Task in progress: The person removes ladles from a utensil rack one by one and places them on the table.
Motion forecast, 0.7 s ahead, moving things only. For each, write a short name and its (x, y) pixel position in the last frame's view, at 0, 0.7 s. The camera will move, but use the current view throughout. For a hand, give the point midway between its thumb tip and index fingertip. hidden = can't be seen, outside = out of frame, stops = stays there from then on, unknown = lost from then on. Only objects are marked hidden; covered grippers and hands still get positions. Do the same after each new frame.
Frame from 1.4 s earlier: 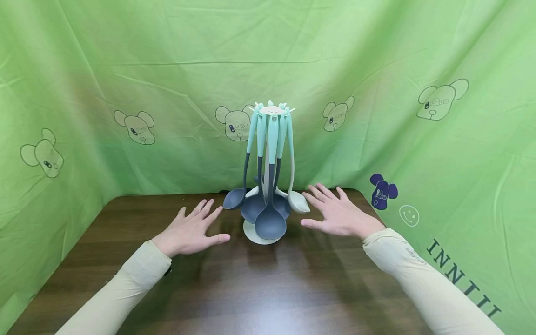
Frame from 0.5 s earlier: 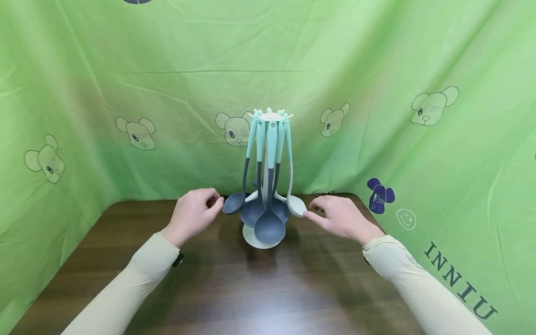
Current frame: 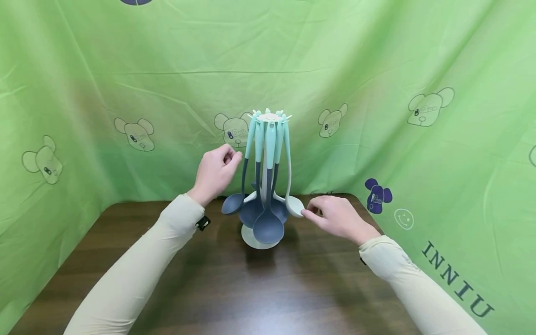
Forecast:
left hand: (242, 158) (250, 118)

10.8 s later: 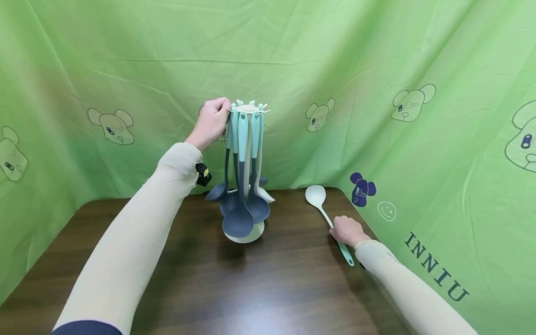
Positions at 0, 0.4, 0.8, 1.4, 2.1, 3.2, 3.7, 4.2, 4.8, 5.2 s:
white ladle with mint handle: (330, 223) (335, 222) (339, 222) stops
right hand: (342, 234) (346, 232) (350, 232) (353, 232) (355, 233) (337, 217) (304, 211) (276, 199) (260, 191) (258, 192)

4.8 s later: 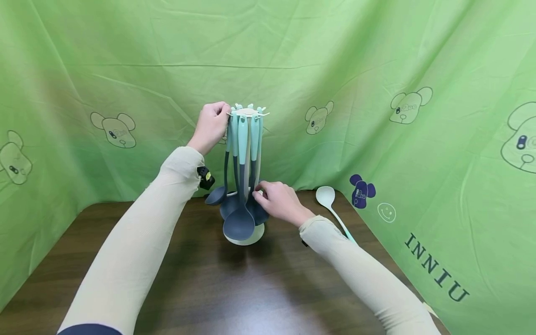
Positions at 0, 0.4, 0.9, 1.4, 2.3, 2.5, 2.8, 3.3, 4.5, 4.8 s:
dark gray ladle with mint handle: (253, 173) (253, 174) (254, 173) (262, 172) (295, 184) (299, 194) (305, 206) (306, 214) (309, 229) (311, 230)
right hand: (260, 193) (258, 194) (258, 190) (264, 188) (293, 199) (299, 204) (304, 210) (307, 215) (313, 221) (314, 221)

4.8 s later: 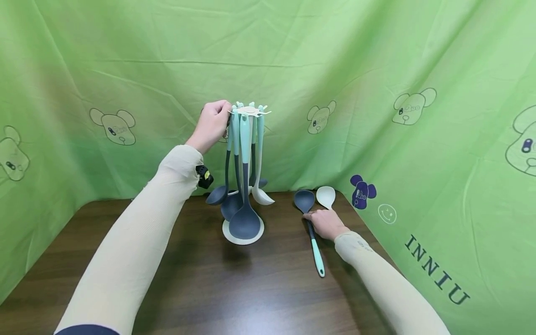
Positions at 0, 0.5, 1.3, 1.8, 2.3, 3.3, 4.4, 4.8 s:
dark gray ladle with mint handle: (312, 231) (312, 231) (318, 227) (321, 227) (320, 239) stops
right hand: (314, 221) (317, 230) (324, 228) (324, 228) (310, 215) (271, 188) (265, 179) (268, 177)

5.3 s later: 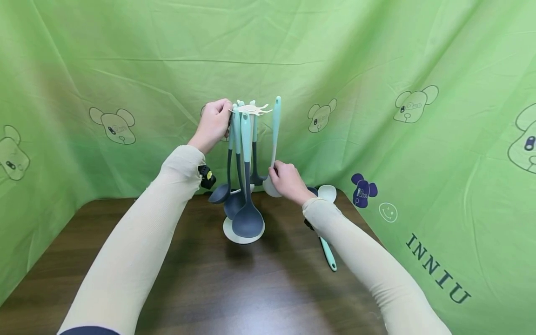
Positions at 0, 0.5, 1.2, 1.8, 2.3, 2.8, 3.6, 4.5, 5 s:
white ladle with mint handle: (275, 153) (282, 162) (282, 192) (282, 204) (290, 222) (292, 228) (294, 232) stops
right hand: (276, 171) (284, 180) (289, 202) (291, 211) (296, 217) (296, 217) (294, 222) (297, 224) (292, 220)

